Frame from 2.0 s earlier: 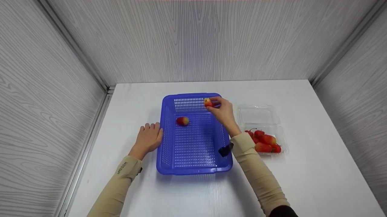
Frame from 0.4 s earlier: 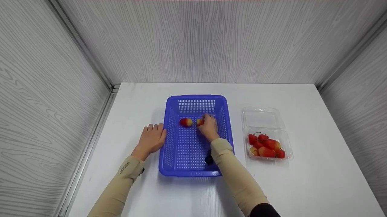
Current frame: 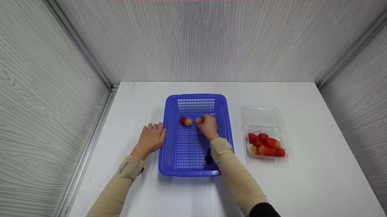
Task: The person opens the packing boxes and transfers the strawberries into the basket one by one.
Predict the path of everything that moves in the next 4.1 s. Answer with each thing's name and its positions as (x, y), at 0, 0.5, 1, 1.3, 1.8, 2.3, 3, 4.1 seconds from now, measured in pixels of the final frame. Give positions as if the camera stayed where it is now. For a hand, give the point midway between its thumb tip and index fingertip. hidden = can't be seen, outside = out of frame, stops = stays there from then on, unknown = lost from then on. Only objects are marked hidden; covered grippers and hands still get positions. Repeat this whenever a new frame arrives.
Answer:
right hand: (197, 119) (197, 118) (200, 115) (206, 110) (237, 107) (261, 123) (264, 147) (266, 144)

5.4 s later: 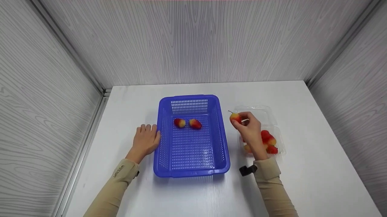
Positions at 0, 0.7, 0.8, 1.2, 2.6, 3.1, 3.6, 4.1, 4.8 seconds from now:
red and yellow strawberry: (236, 118) (209, 109) (206, 110) (203, 115) hidden hidden hidden (207, 124) (207, 124)
right hand: (233, 115) (206, 106) (203, 107) (201, 113) (201, 119) (201, 121) (203, 116) (209, 108) (258, 112)

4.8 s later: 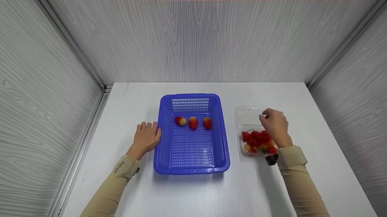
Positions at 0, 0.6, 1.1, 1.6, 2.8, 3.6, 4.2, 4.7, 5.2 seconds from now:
small red strawberry: (265, 134) (265, 134) (264, 135) (263, 136) (252, 121) (212, 117) (191, 123) (182, 126) (181, 133)
right hand: (258, 112) (263, 126) (261, 131) (260, 132) (248, 117) (207, 113) (187, 119) (178, 125) (177, 131)

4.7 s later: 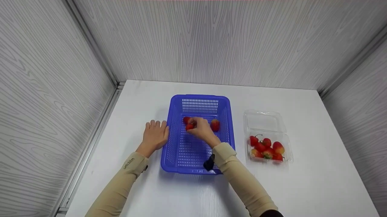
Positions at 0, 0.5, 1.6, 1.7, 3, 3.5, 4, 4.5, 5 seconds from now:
small red strawberry: (190, 127) (188, 133) stops
right hand: (186, 125) (185, 131) (186, 130) (186, 130) (206, 115) (241, 117) (255, 125) (256, 135) (250, 136)

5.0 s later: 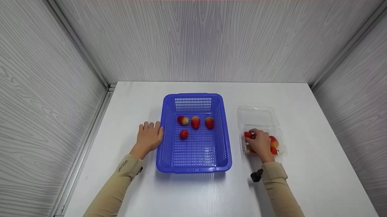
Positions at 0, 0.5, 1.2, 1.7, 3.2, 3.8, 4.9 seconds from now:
small red strawberry: (249, 135) (249, 135) (250, 130) (244, 124) (199, 129) (195, 136) (197, 138)
right hand: (245, 132) (245, 132) (246, 126) (240, 120) (197, 129) (193, 133) (194, 129)

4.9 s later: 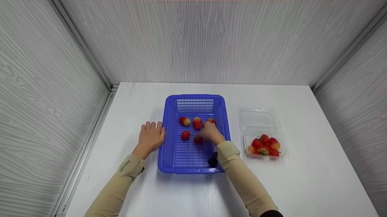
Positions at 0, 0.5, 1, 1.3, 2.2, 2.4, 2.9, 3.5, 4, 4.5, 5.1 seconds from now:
small red strawberry with stem: (264, 139) (264, 139) (264, 139) (264, 139) (264, 139) (264, 139) (263, 138) (262, 138) (261, 132) (251, 125) (228, 122)
right hand: (195, 130) (197, 127) (204, 113) (233, 108) (268, 134) (267, 138) (259, 135) (257, 134) (256, 128) (245, 121) (223, 118)

